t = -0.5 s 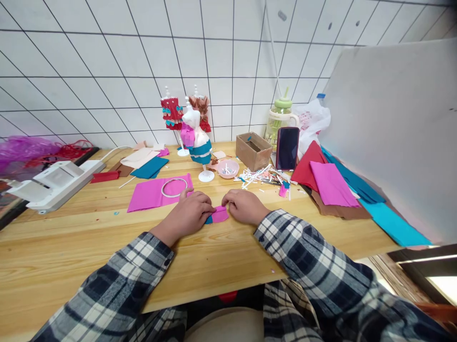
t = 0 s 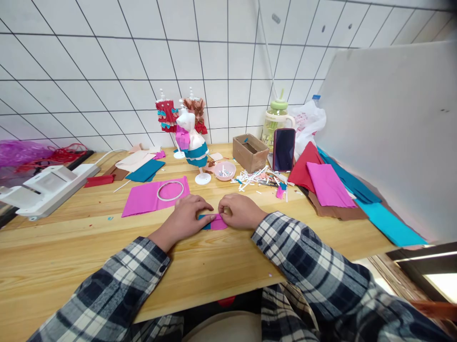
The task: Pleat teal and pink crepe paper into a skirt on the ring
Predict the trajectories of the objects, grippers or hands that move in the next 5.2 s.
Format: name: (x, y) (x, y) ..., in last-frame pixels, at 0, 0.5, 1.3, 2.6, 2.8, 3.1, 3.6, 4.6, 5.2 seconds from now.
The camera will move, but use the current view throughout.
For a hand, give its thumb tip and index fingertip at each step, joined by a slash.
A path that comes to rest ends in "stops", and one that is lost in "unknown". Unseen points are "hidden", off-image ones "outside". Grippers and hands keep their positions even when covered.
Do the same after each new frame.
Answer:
teal and pink pleated crepe paper: (215, 222) (213, 205) (213, 209) (216, 208) (215, 207) (216, 206) (213, 209) (216, 214) (218, 216)
left hand: (215, 216)/(213, 211) (208, 203)/(201, 191) (214, 213)/(212, 214) (212, 209)/(212, 209) (213, 213)/(214, 213) (211, 209)/(213, 212) (214, 209)/(213, 209) (214, 213)/(215, 214) (214, 215)/(217, 219)
right hand: (223, 214)/(220, 213) (227, 200)/(224, 198) (221, 212)/(220, 211) (221, 216)/(221, 210) (222, 211)/(221, 210) (222, 211)/(220, 207) (222, 206)/(220, 207) (224, 213)/(219, 208) (228, 211)/(224, 213)

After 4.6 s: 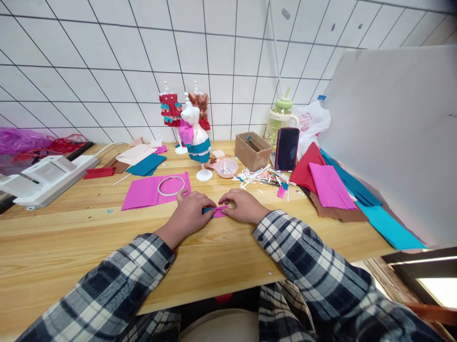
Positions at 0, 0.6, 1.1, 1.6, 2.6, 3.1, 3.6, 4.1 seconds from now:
teal and pink pleated crepe paper: (216, 211) (219, 213) (214, 204) (208, 196) stops
thin white tape ring: (171, 185) (171, 185) (171, 185) (171, 185) (166, 186) (158, 187) (200, 198) (200, 201)
left hand: (214, 209)/(215, 210) (215, 211)/(217, 215) (210, 200)/(212, 195) (190, 192)/(191, 186) (164, 198)/(164, 197) (161, 194)/(164, 188) (207, 213)/(215, 204) (208, 218)/(217, 208)
right hand: (224, 209)/(220, 205) (228, 208)/(224, 210) (235, 195)/(228, 194) (238, 190)/(235, 192) (237, 192)/(232, 183) (238, 189)/(233, 183) (210, 210)/(214, 192) (207, 212)/(207, 197)

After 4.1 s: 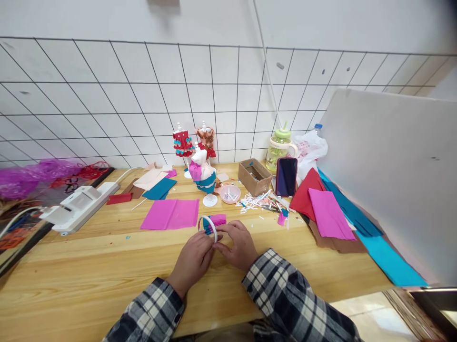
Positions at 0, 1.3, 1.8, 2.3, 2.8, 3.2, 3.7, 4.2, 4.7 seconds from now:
thin white tape ring: (208, 231) (203, 237) (205, 242) (204, 250) (206, 246) (209, 236) (208, 243) (207, 242) (211, 238)
left hand: (215, 247)/(223, 236) (216, 251)/(216, 252) (216, 251)/(221, 248) (217, 254)/(222, 251) (217, 258)/(224, 250) (216, 253)/(222, 250) (219, 257)/(225, 254) stops
right hand: (214, 244)/(214, 229) (217, 245)/(211, 245) (222, 240)/(217, 233) (216, 251)/(212, 243) (212, 255)/(208, 251) (212, 249)/(212, 246) (216, 252)/(212, 247) (215, 251)/(213, 249) (219, 248)/(213, 244)

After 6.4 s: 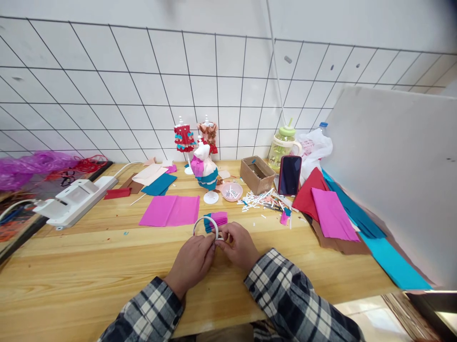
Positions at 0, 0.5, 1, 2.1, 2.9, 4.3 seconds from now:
thin white tape ring: (206, 230) (204, 234) (171, 214) (176, 218) stops
left hand: (214, 245)/(217, 246) (213, 244)/(213, 249) (181, 221)/(183, 219) (217, 236)/(221, 236) (217, 234)/(222, 232) (217, 231)/(218, 234)
right hand: (217, 241)/(218, 235) (216, 241)/(214, 240) (226, 229)/(223, 230) (223, 231)/(225, 222) (222, 233)/(221, 231) (222, 231)/(218, 232)

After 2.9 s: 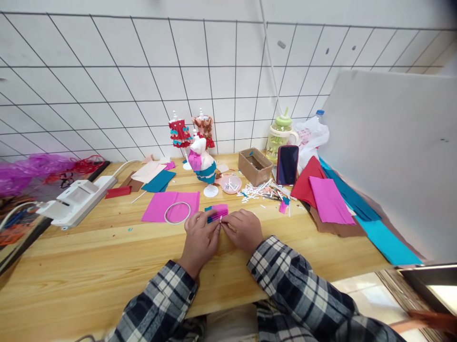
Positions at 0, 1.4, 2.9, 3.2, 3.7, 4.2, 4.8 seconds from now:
right hand: (223, 224)/(222, 222) (222, 223)/(219, 224) (220, 231)/(211, 223) (220, 227)/(216, 224) (220, 229)/(216, 227) (221, 226)/(218, 226) (226, 219)/(226, 220)

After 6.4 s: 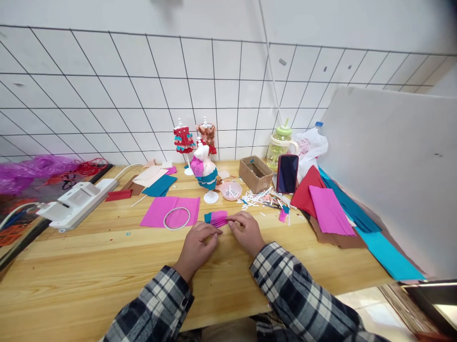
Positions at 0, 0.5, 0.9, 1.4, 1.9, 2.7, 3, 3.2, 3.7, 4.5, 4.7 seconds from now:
teal and pink pleated crepe paper: (216, 219) (216, 219) (216, 219) (222, 228) (219, 229) (219, 230) (218, 230) (217, 233) (218, 233) (217, 237) (215, 238)
left hand: (216, 233)/(222, 234) (219, 233)/(223, 234) (211, 226)/(216, 225) (223, 239)/(221, 223) (217, 232)/(217, 223) (218, 229)/(220, 230) (223, 231)/(223, 228) (221, 230)/(222, 231) stops
right hand: (230, 221)/(226, 219) (223, 228)/(223, 230) (225, 227)/(225, 198) (230, 224)/(229, 202) (228, 232)/(222, 220) (229, 229)/(224, 215) (227, 230)/(223, 215) (226, 231)/(223, 214) (226, 230)/(225, 218) (224, 230)/(221, 229) (223, 231)/(220, 231)

